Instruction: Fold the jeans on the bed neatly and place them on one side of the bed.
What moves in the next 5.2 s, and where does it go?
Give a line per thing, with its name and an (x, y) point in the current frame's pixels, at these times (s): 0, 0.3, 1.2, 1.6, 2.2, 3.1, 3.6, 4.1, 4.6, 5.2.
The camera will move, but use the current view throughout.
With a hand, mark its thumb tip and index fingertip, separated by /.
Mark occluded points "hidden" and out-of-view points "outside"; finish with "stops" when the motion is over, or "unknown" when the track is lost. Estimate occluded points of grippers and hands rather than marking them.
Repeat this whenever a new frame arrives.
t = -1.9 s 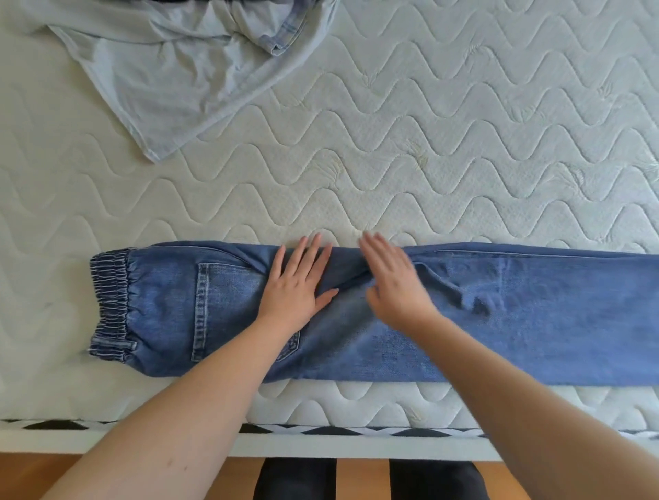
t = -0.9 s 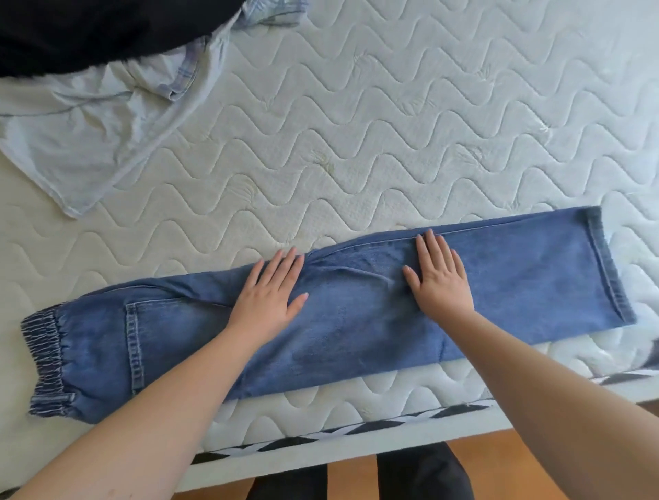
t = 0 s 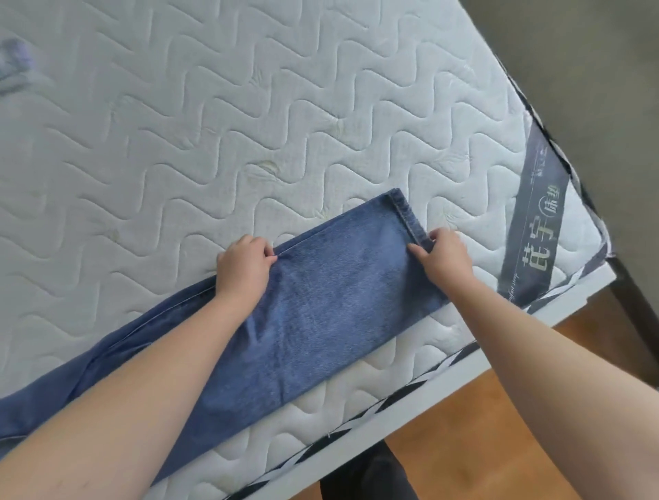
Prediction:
blue jeans: (263, 345) (263, 345) (227, 362) (181, 378) (112, 422) (127, 414) (93, 433) (64, 455) (50, 463) outside
left hand: (270, 254)/(269, 256) (275, 262)/(272, 264) (268, 285)/(275, 267) (126, 357)/(124, 327) (38, 466)/(46, 426) (60, 436)/(45, 447) (35, 454)/(23, 449) outside outside outside
right hand: (410, 244)/(427, 241) (411, 245)/(428, 243) (374, 259)/(395, 261) (222, 328)/(239, 279) (30, 451)/(63, 416) (90, 422)/(54, 416) (54, 425)/(41, 385) (26, 440)/(24, 393) (22, 440)/(18, 396) (28, 396)/(32, 371)

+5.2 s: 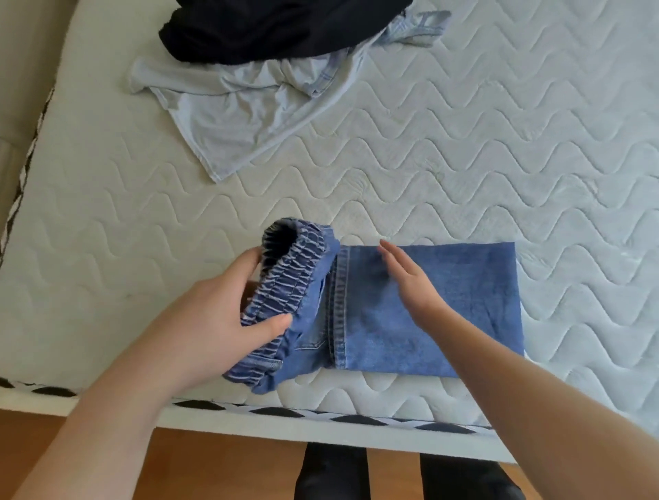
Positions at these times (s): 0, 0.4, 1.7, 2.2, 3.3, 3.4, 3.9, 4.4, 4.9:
blue jeans: (366, 309) (421, 306) (422, 315) (422, 310) (422, 310) (422, 310) (423, 311) (436, 315) (555, 465)
left hand: (297, 317)/(283, 247) (463, 303)/(456, 261) (450, 263)/(433, 254) (413, 291)/(408, 262) (393, 342)/(387, 310) (392, 339)/(390, 311) (350, 284)/(344, 300) (374, 302)/(344, 269) (354, 361)/(353, 279)
right hand: (386, 257)/(379, 241) (513, 274)/(476, 273) (484, 283)/(518, 257) (441, 283)/(450, 259) (455, 321)/(466, 290) (457, 318)/(474, 286) (468, 298)/(501, 298) (487, 312)/(534, 272) outside

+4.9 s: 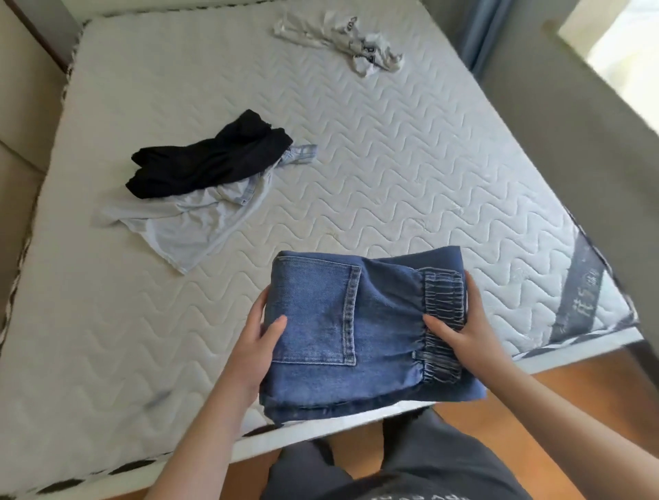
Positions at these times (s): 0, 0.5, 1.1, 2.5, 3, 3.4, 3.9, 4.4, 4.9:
blue jeans: (371, 333) (530, 442) outside outside outside outside outside outside (603, 107)
left hand: (286, 315)/(278, 284) (424, 336)/(421, 291) outside outside outside outside outside outside (596, 89)/(579, 86)
right hand: (424, 319)/(462, 270) (653, 478)/outside outside outside outside outside outside outside (640, 86)/(625, 89)

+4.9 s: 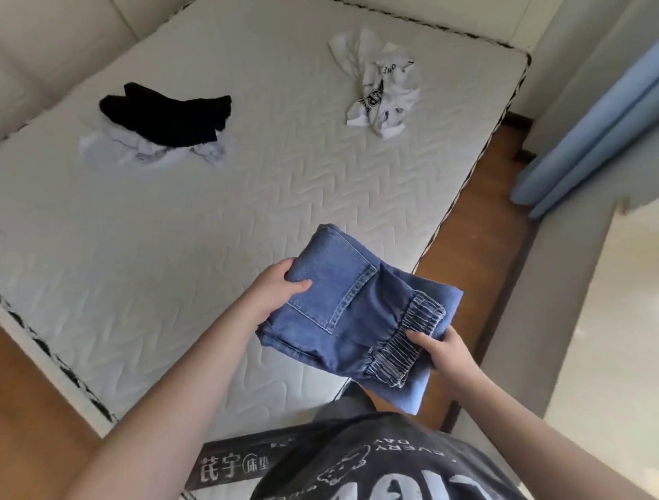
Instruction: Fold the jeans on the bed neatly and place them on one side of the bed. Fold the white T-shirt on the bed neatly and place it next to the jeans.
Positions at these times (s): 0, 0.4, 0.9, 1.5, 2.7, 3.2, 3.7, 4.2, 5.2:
blue jeans: (358, 318) (348, 266) (346, 243) (340, 244) stops
left hand: (313, 283)/(311, 267) (305, 231)/(305, 219) (307, 210)/(305, 199) (321, 223)/(317, 211) (324, 239)/(314, 226) (353, 287)/(341, 274) (334, 273)/(332, 267) (340, 237)/(336, 221) (542, 209)/(534, 184)
right hand: (404, 335)/(413, 325) (385, 288)/(391, 288) (376, 258)/(380, 260) (397, 256)/(408, 248) (351, 254)/(357, 238) (365, 282)/(367, 264) (364, 261)/(365, 256) (380, 230)/(385, 225) (616, 217)/(621, 202)

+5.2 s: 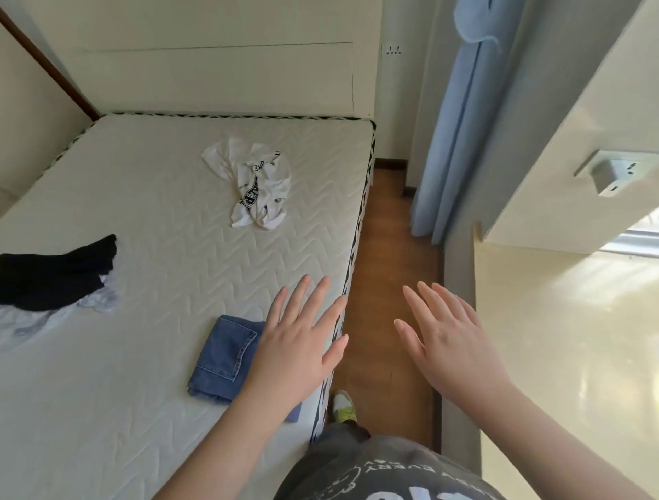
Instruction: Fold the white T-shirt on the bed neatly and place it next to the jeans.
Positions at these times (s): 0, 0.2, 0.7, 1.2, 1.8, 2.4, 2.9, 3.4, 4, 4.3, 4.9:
white T-shirt with black lettering: (252, 182) (252, 182) (252, 182) (252, 182) (252, 182) (252, 182) (252, 182) (252, 182) (255, 176) (258, 166) (278, 172)
left hand: (339, 335)/(336, 302) (330, 291)/(329, 268) (326, 203)/(326, 187) (366, 124)/(359, 115) (307, 122)/(293, 116) (283, 110)/(269, 112) (274, 132)/(267, 138) (286, 198)/(259, 193) (274, 197)/(263, 200) (266, 172)/(261, 167) (247, 151)/(242, 147)
right hand: (400, 322)/(411, 295) (384, 288)/(395, 268) (382, 202)/(393, 190) (397, 127)/(399, 117) (336, 97)/(334, 98) (300, 89)/(296, 93) (283, 109)/(279, 116) (270, 177)/(251, 168) (272, 184)/(270, 181) (265, 160)/(257, 163) (254, 137)/(252, 140)

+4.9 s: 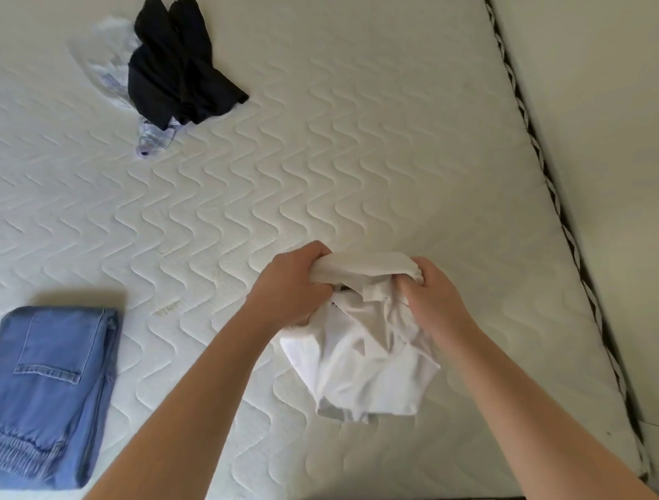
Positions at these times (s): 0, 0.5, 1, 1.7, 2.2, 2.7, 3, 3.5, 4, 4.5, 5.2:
white T-shirt with black lettering: (360, 330) (354, 290) (356, 282) (354, 281) (351, 289) (350, 295) (344, 295) (346, 288) (343, 294) (352, 323) (362, 339)
left hand: (329, 282)/(337, 266) (330, 254)/(333, 230) (306, 355)/(287, 324) (289, 314)/(292, 330) (338, 395)/(324, 382) (283, 379)/(279, 379) (272, 406)/(266, 373) (273, 387)/(270, 389) (209, 357)/(217, 352) (272, 409)/(254, 415) (330, 446)/(303, 455)
right hand: (399, 269)/(392, 265) (409, 242)/(412, 232) (379, 378)/(389, 351) (424, 330)/(419, 332) (383, 387)/(379, 379) (401, 370)/(389, 359) (390, 397)/(374, 371) (395, 364)/(394, 382) (449, 380)/(433, 362) (459, 430)/(430, 407) (375, 416)/(390, 443)

